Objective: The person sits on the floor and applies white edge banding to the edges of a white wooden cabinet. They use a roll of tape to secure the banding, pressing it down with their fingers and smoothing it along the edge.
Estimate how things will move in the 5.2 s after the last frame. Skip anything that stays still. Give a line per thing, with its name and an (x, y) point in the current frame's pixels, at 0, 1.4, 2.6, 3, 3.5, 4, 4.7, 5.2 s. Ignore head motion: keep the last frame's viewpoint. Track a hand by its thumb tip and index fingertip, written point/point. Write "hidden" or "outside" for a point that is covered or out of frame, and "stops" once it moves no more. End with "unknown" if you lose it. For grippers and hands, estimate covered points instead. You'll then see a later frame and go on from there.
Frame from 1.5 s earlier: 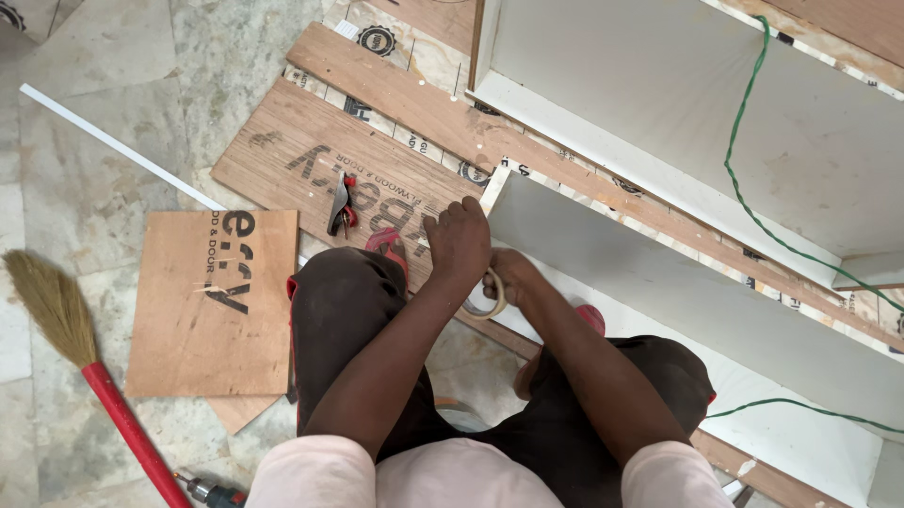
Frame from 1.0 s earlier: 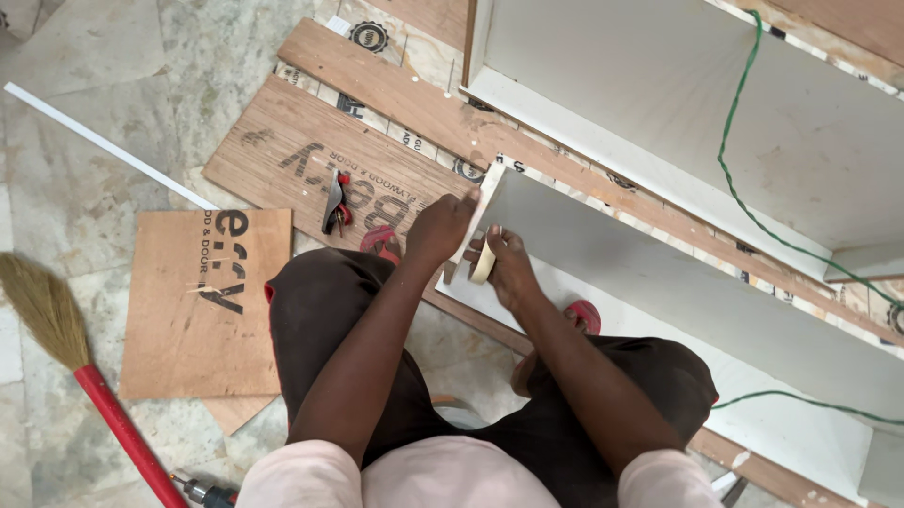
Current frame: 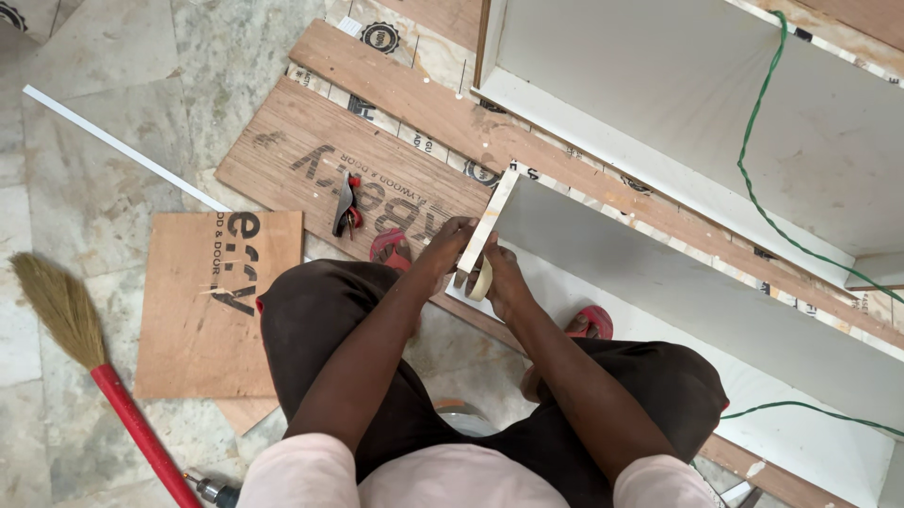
roll of cream masking tape: (480, 277) (562, 153) (543, 164) (543, 166) (533, 170) (531, 178) (549, 163) (550, 165)
left hand: (474, 223)/(476, 228) (511, 182)/(516, 175) (507, 179)/(517, 175) (519, 179)/(513, 182) (508, 197)/(514, 182) (509, 199)/(517, 190) (508, 191)/(505, 177) (498, 178)/(501, 184)
right hand: (493, 230)/(474, 250) (539, 179)/(551, 151) (536, 170)/(550, 153) (534, 175)/(548, 155) (515, 194)/(535, 158) (513, 198)/(531, 172) (551, 168)/(553, 150) (556, 169)/(556, 150)

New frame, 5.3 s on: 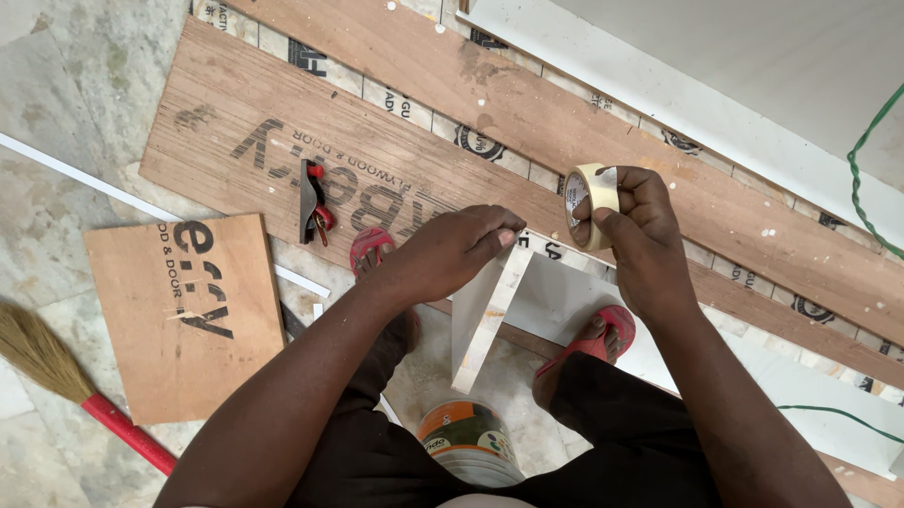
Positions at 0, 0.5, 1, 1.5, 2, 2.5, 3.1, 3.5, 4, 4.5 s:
roll of cream masking tape: (590, 206) (589, 205) (597, 174) (572, 202) (613, 154) (555, 181) (576, 178) (557, 177) (581, 161) (580, 171)
left hand: (509, 236)/(514, 228) (517, 256)/(514, 227) (523, 252)/(522, 213) (501, 264)/(510, 215) (517, 251)/(504, 189) (513, 269)/(501, 222) (518, 265)/(499, 197) (507, 296)/(483, 206) (517, 287)/(492, 206) (524, 277)/(517, 221)
right hand: (601, 213)/(601, 179) (615, 205)/(605, 173) (564, 235)/(571, 194) (531, 260)/(527, 222) (573, 209)/(571, 171) (514, 246)/(559, 166) (528, 232)/(583, 145) (518, 236)/(570, 145) (568, 192)/(601, 130) (569, 201)/(598, 137)

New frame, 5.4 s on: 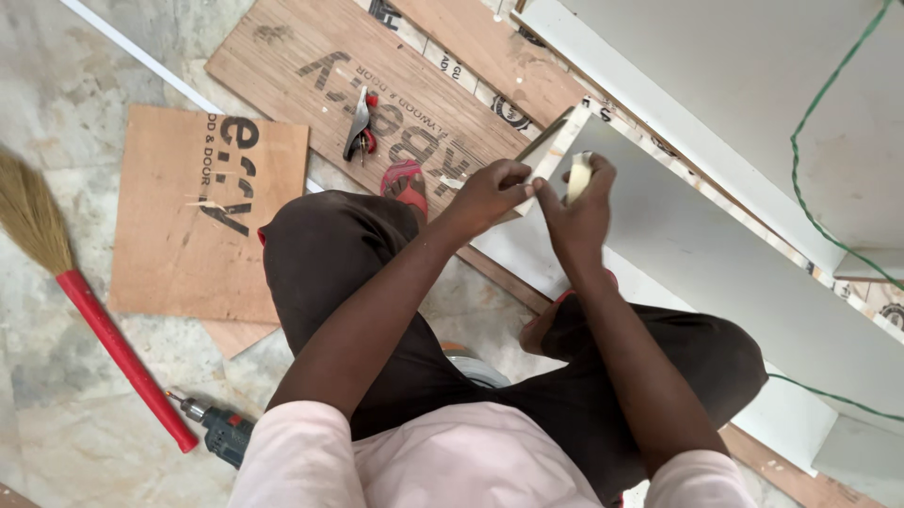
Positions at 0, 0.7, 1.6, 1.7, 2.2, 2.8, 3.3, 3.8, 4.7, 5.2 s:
roll of cream masking tape: (578, 178) (543, 211) (530, 226) (525, 223) (545, 225) (537, 222) (535, 220) (528, 227) (511, 232) (507, 234)
left hand: (534, 189)/(525, 174) (508, 188)/(522, 188) (488, 187)/(508, 183) (489, 187)/(506, 182) (499, 198)/(508, 194) (497, 196)/(505, 187) (497, 200)/(506, 194) (480, 177)/(501, 185) (509, 182)/(516, 183) (496, 177)/(509, 182)
right hand: (537, 183)/(590, 158) (543, 192)/(557, 184) (524, 228)/(550, 209) (517, 232)/(541, 214) (527, 232)/(555, 214) (521, 233)/(549, 213) (520, 230)/(546, 212) (537, 212)/(543, 208) (525, 206)/(521, 208) (535, 205)/(513, 209)

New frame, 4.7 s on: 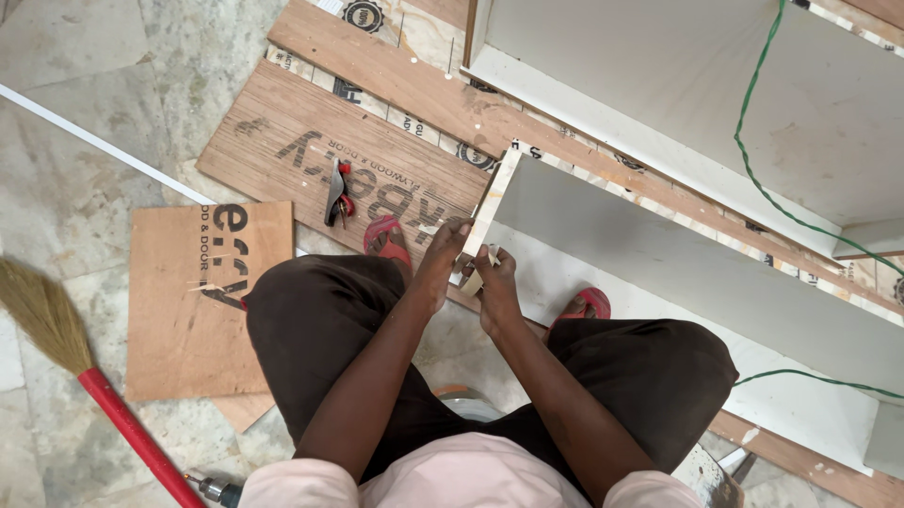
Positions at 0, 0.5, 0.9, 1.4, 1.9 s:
roll of cream masking tape: (477, 272) (476, 274) (472, 280) (460, 280) (467, 273)
left hand: (464, 227)/(474, 227) (452, 225)/(470, 226) (470, 229)/(481, 226) (459, 229)/(471, 223) (430, 227)/(453, 228)

